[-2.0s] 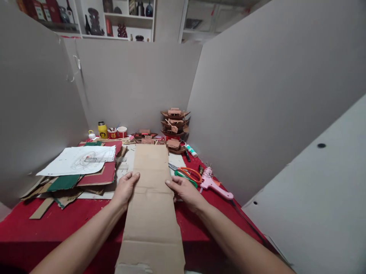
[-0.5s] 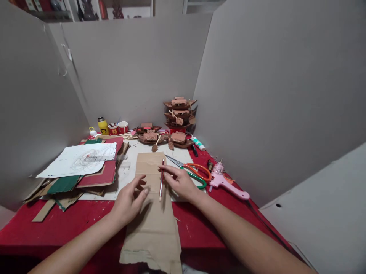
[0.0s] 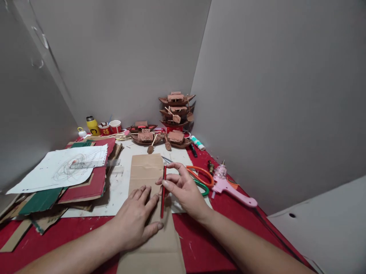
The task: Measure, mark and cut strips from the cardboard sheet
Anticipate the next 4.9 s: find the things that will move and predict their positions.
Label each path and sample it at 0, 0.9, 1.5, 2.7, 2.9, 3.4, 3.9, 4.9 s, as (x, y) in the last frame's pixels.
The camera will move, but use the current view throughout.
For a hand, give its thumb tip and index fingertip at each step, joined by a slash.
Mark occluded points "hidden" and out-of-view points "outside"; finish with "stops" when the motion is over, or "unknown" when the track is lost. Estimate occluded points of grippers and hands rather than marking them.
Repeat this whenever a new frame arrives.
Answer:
red pencil: (164, 190) (171, 176) (173, 172) (168, 181) (168, 187) (166, 185) (167, 188) (168, 189)
left hand: (158, 224)/(160, 195) (158, 236)/(166, 199) (162, 254)/(171, 213) outside/(182, 246) outside/(185, 257) outside/(185, 257) outside/(177, 235) (126, 176)/(129, 163)
right hand: (162, 180)/(166, 169) (171, 179)/(173, 175) (165, 177)/(163, 170) (162, 188)/(163, 184) (161, 193)/(163, 189) (161, 192)/(164, 187) (162, 195)/(165, 190) (163, 193)/(165, 193)

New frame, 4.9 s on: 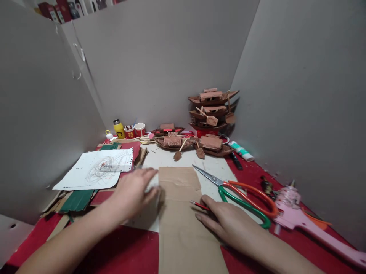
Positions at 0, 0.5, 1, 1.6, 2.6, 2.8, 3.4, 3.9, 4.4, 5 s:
metal ruler: (119, 168) (142, 164) (175, 184) (178, 191) (179, 197) (178, 197) (177, 197) (178, 197) (178, 197) (174, 191)
left hand: (155, 187)/(158, 172) (143, 167)/(149, 163) (172, 199)/(184, 189) (186, 206)/(181, 180) (186, 215)/(183, 186) (186, 214)/(182, 187) (184, 210)/(182, 183) (184, 210)/(179, 180) (185, 210)/(181, 181) (188, 228)/(186, 198)

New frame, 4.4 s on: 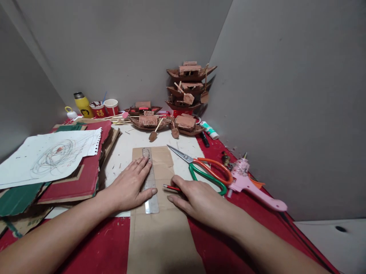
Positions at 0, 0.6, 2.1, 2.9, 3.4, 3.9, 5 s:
metal ruler: (149, 179) (146, 174) (135, 176) (147, 187) (145, 184) (139, 179) (136, 179)
left hand: (156, 191)/(153, 162) (158, 208)/(158, 179) (137, 185)/(136, 167) (143, 189)/(148, 184) (154, 224)/(153, 184) (148, 217)/(147, 181) unknown

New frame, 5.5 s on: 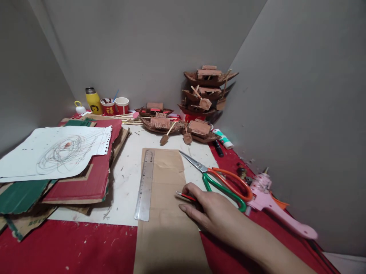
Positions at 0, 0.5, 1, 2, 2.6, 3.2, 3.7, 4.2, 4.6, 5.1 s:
red pencil: (190, 198) (189, 199) (188, 200) (186, 211) (185, 214) stops
metal ruler: (146, 183) (146, 183) (147, 179) (147, 179) (155, 180) (157, 178) stops
right hand: (184, 205)/(186, 203) (183, 205)/(183, 201) (184, 208)/(185, 203) (188, 221)/(189, 213) (186, 223)/(182, 207) (186, 222)/(177, 197) (184, 222)/(175, 193) stops

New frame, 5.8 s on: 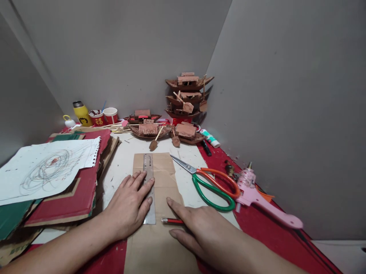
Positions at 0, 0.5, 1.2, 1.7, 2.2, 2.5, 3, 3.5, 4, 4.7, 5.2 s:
red pencil: (177, 221) (178, 221) (208, 205) (191, 191) (189, 193) (188, 196) (195, 190) (200, 194) (197, 201) (194, 200) (205, 197)
right hand: (176, 232)/(167, 202) (176, 232)/(167, 201) (211, 177)/(184, 190) (183, 185)/(177, 194) (185, 185)/(175, 195) (184, 187)/(174, 197) (189, 182)/(178, 192) (183, 191)/(191, 198) (178, 198)/(179, 202) (177, 199)/(173, 202) (182, 195)/(182, 197)

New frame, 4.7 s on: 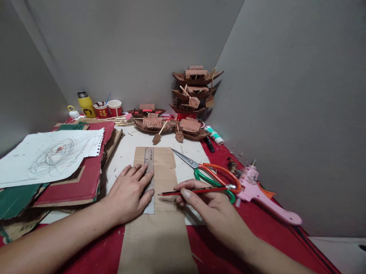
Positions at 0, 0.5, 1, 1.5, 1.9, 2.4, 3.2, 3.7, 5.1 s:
red pencil: (197, 190) (207, 188) (221, 185) (206, 193) (203, 198) (200, 200) (195, 191) (197, 185) (266, 273)
right hand: (179, 188)/(175, 192) (185, 184)/(184, 188) (199, 174)/(189, 171) (185, 184)/(178, 179) (182, 190)/(172, 182) (181, 194)/(171, 186) (182, 186)/(172, 180) (184, 180)/(175, 177) (235, 261)/(228, 252)

